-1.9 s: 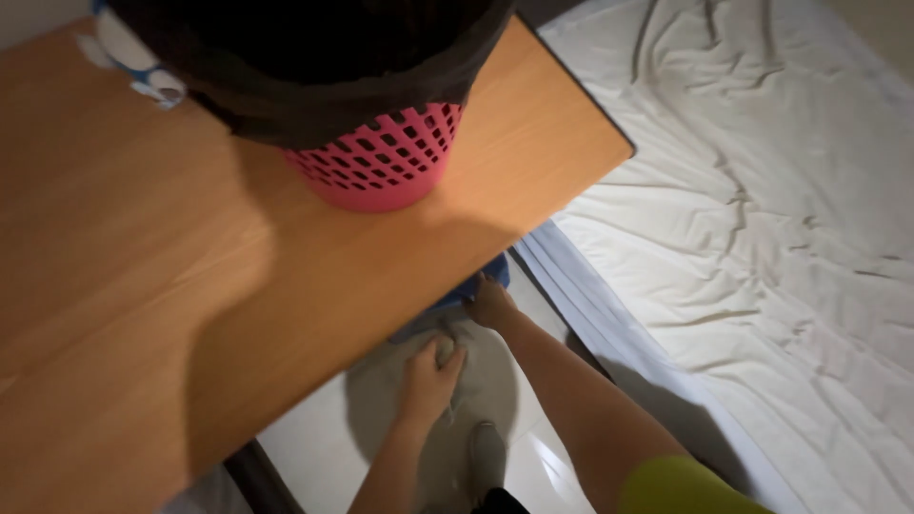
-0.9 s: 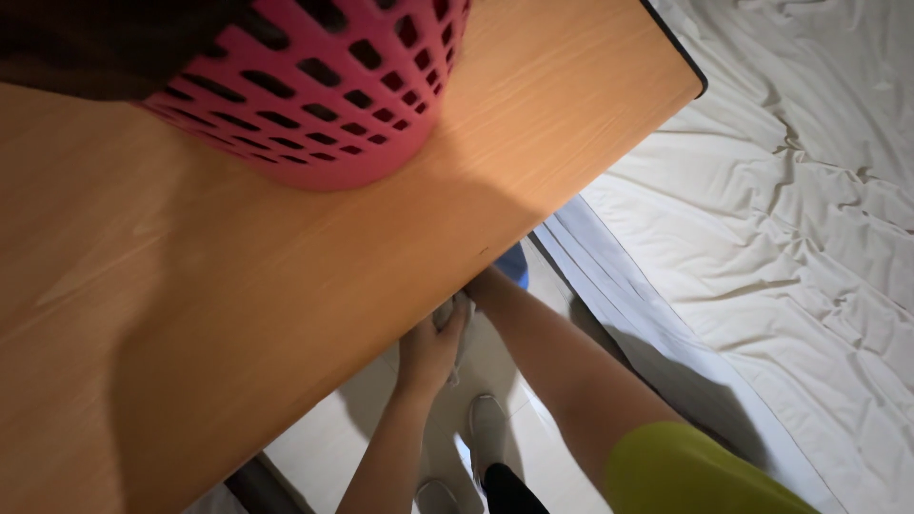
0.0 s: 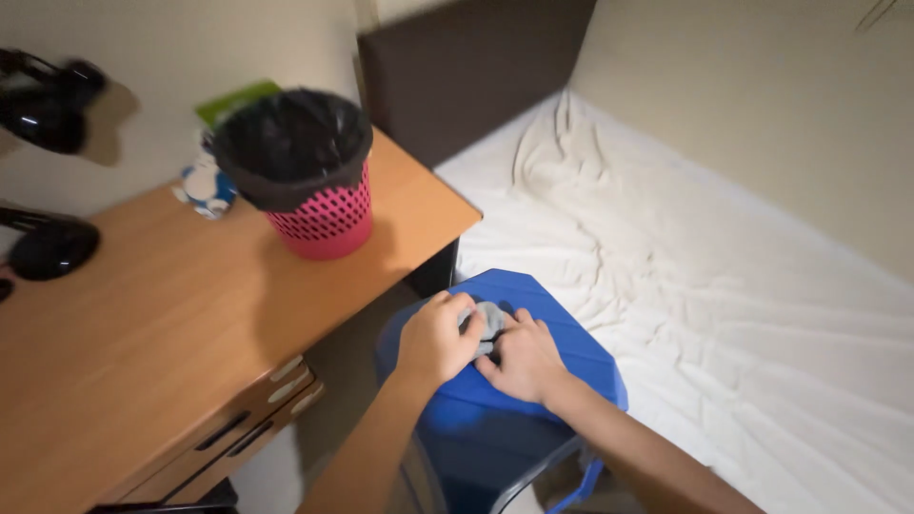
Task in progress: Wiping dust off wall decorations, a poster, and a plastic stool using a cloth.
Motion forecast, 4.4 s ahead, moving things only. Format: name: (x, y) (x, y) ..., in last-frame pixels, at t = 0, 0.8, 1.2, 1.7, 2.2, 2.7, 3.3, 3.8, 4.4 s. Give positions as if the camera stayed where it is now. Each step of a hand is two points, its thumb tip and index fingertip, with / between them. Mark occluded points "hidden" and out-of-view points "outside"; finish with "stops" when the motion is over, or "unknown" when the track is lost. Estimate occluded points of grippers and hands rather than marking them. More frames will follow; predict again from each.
blue plastic stool: (497, 385) outside hidden hidden hidden hidden hidden hidden hidden
grey and purple cleaning cloth: (487, 323) outside hidden hidden hidden hidden hidden hidden hidden
left hand: (478, 318)/(470, 315) outside unknown
right hand: (482, 363)/(499, 358) outside unknown

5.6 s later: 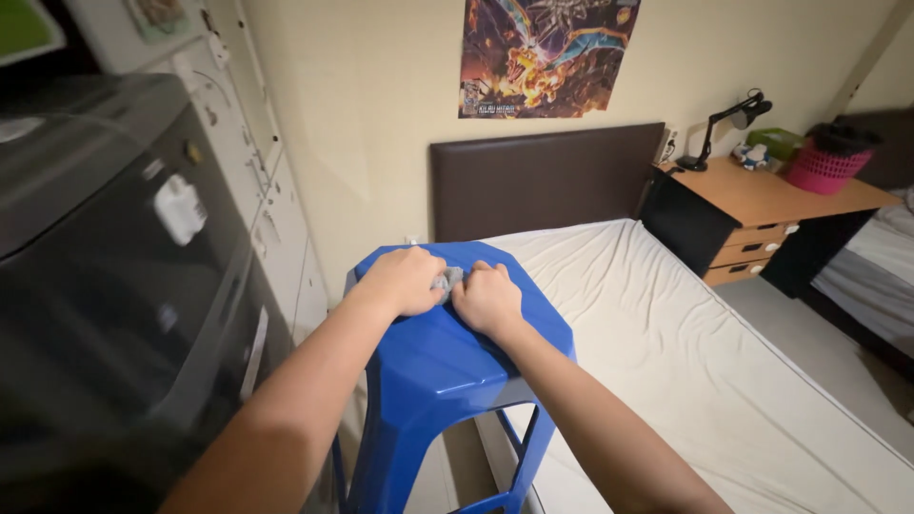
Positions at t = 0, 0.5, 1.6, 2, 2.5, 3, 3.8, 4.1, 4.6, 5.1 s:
blue plastic stool: (454, 357) (437, 286) (417, 270) (425, 274) (407, 268) stops
grey and purple cleaning cloth: (448, 280) (417, 246) (404, 295) (418, 289) (426, 242) (406, 44) outside outside stops
left hand: (437, 292)/(433, 281) (417, 232)/(413, 229) (389, 258)/(393, 251) (401, 253)/(406, 247) (411, 208)/(412, 204) (389, 8)/(391, 1) outside outside outside outside
right hand: (457, 283)/(471, 292) (429, 234)/(440, 243) (410, 276)/(416, 268) (424, 288)/(430, 279) (428, 251)/(428, 253) (410, 33)/(412, 30) outside outside outside outside

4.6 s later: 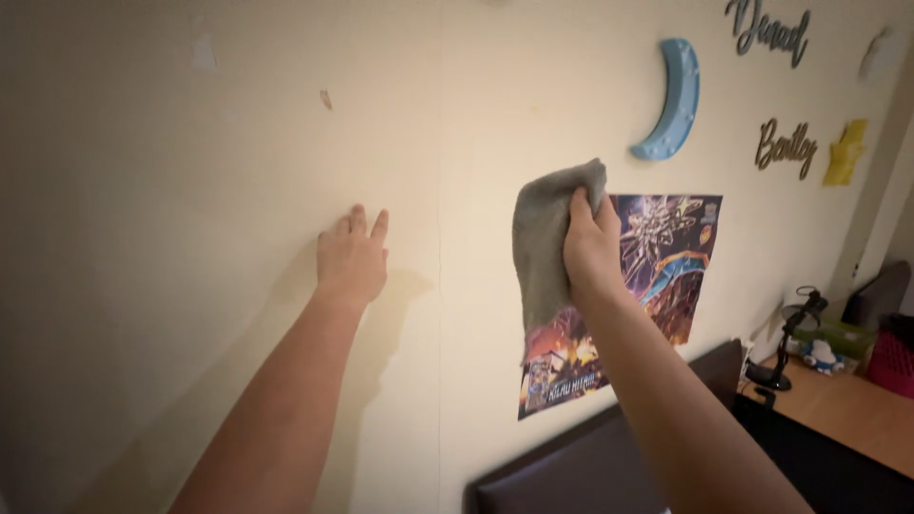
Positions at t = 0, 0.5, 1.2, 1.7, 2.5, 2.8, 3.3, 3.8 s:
grey and purple cleaning cloth: (548, 243) (539, 227) (545, 100) outside outside outside (277, 275) (277, 275)
right hand: (578, 189)/(562, 182) (576, 175)/(565, 166) (626, 56)/(624, 50) outside outside outside (542, 109)/(555, 99) (449, 264)/(449, 254)

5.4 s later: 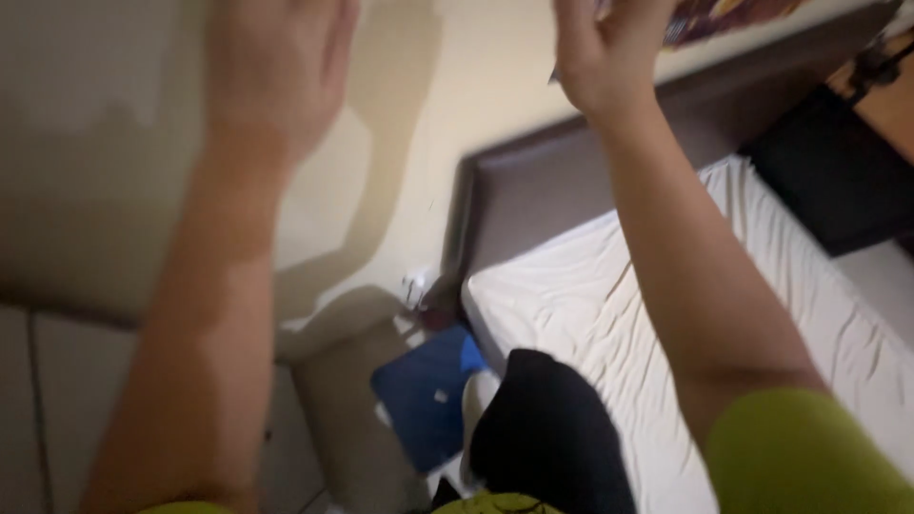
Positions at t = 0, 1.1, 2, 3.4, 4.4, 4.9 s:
grey and purple cleaning cloth: (436, 311) (436, 311) (391, 340) (554, 382) hidden hidden
right hand: outside/(581, 6) (457, 282)/(456, 282) (436, 321)/(427, 310) (585, 133)/(565, 106) unknown

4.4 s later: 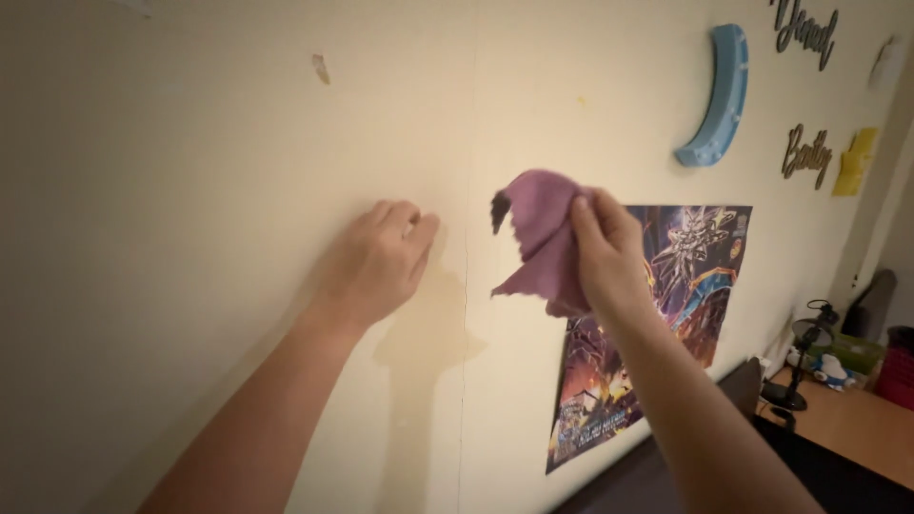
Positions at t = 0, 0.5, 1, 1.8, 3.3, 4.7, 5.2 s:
grey and purple cleaning cloth: (543, 243) (679, 58) outside outside outside outside outside
left hand: (425, 242)/(426, 230) (420, 72)/(437, 65) unknown
right hand: (579, 210)/(558, 209) (648, 36)/(643, 44) outside outside outside outside outside

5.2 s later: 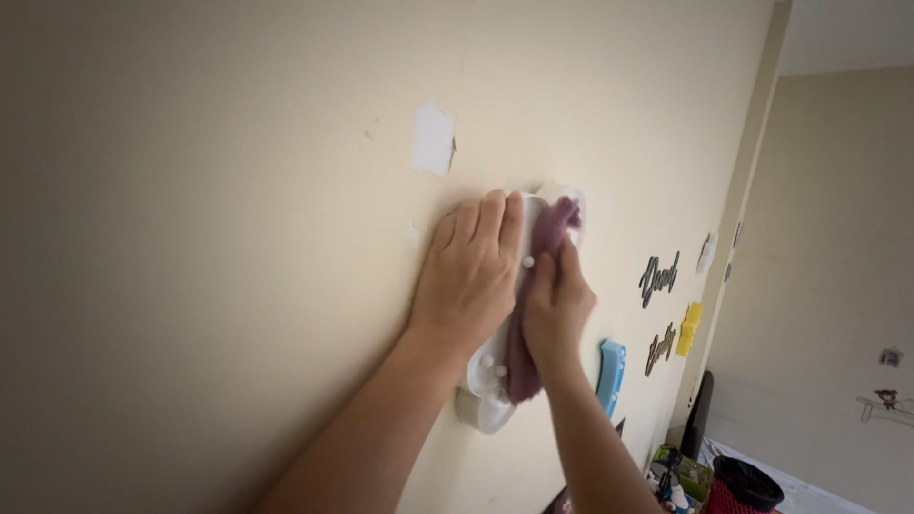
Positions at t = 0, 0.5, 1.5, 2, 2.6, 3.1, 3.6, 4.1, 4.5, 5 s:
grey and purple cleaning cloth: (537, 293) (504, 221) (525, 258) (527, 361) (545, 236) (561, 246) (556, 316) (578, 245) (553, 329) (543, 244)
left hand: (506, 248)/(508, 191) (507, 219)/(498, 159) (475, 230)/(490, 184) (479, 237)/(488, 187) (488, 234)/(497, 192) (497, 233)/(504, 192) (497, 233)/(510, 188) (496, 223)/(509, 183) stops
right hand: (557, 249)/(566, 226) (500, 221)/(500, 181) (549, 218)/(559, 181) (551, 315)/(544, 292) (537, 191)/(528, 169) (585, 183)/(570, 189) (593, 271)/(569, 287) (592, 228)/(577, 217) (559, 312)/(557, 293) (530, 280)/(544, 230)

